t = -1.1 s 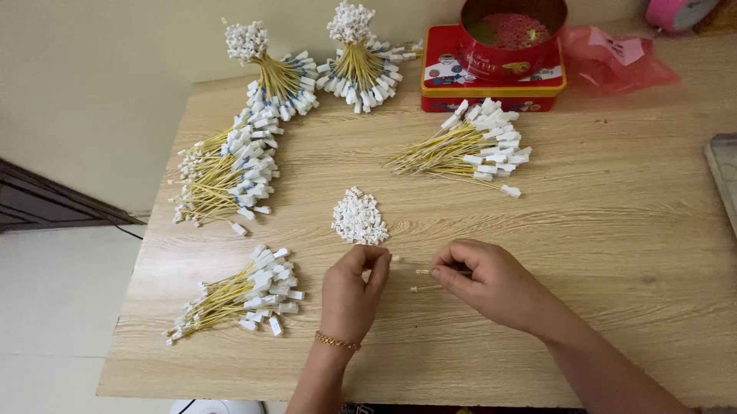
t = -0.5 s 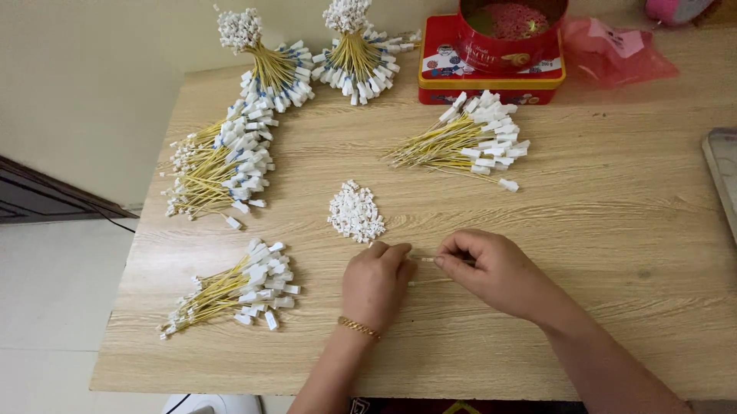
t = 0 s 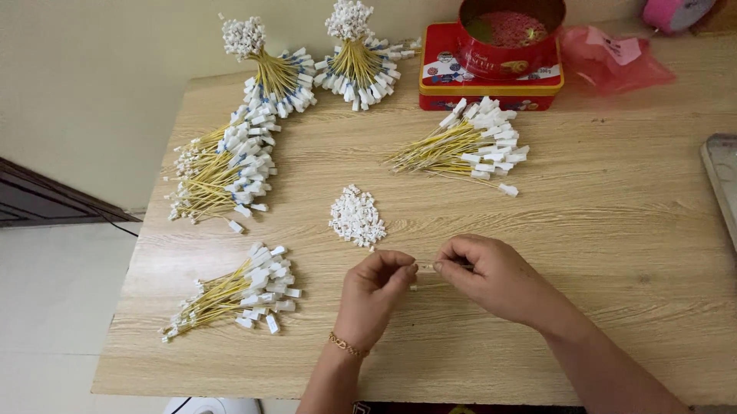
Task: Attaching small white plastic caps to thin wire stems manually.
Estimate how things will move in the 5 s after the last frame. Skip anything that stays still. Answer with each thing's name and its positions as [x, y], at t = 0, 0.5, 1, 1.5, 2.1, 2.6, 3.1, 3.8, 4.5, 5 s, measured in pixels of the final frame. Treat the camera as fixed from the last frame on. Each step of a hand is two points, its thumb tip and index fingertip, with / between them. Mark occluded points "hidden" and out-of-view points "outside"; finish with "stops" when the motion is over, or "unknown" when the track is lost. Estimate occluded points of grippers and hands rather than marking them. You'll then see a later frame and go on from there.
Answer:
yellow wire stem with white connector: [454, 267] [452, 271] [451, 267] [452, 269] [453, 271] [476, 269] [476, 269] hidden hidden hidden
yellow wire stem with white connector: [479, 182] [479, 182] [479, 182] [479, 182] [479, 182] [479, 184] [488, 209] [464, 258] [439, 262] [444, 262]
left hand: [411, 270]/[412, 263] [413, 273]/[420, 270] [409, 270]/[414, 262] [411, 274]/[415, 265] [415, 275]/[418, 267] [414, 274]/[418, 261] [444, 263]/[433, 232] [435, 260]/[437, 259] [398, 257]/[410, 253] [408, 264]/[411, 258]
right hand: [439, 268]/[443, 272] [432, 273]/[435, 273] [434, 267]/[439, 265] [434, 269]/[440, 268] [430, 273]/[437, 270] [503, 201]/[516, 186] [507, 218]/[510, 203] [464, 266]/[462, 251] [434, 260]/[438, 253] [436, 263]/[439, 256]

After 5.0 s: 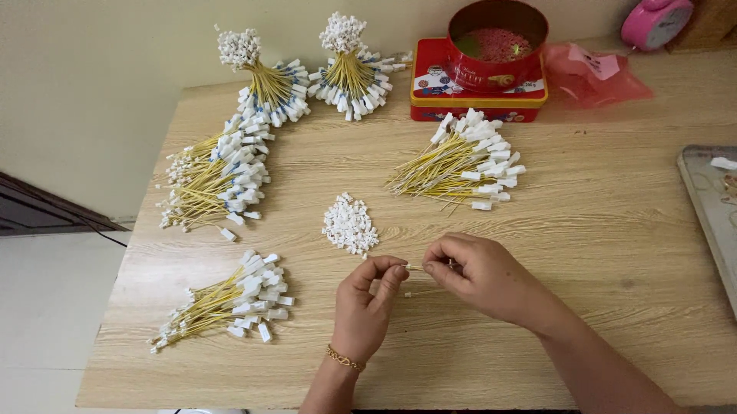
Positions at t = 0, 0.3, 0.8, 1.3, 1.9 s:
small white plastic cap: hidden hidden hidden [391, 275] [405, 277]
left hand: [400, 271]/[403, 265] [398, 268]/[397, 267] [397, 297]/[390, 292] [389, 281]/[390, 274] [398, 280]/[406, 270]
right hand: [427, 270]/[430, 262] [416, 274]/[418, 265] [421, 273]/[421, 267] [420, 271]/[423, 273] [420, 278]/[426, 281]

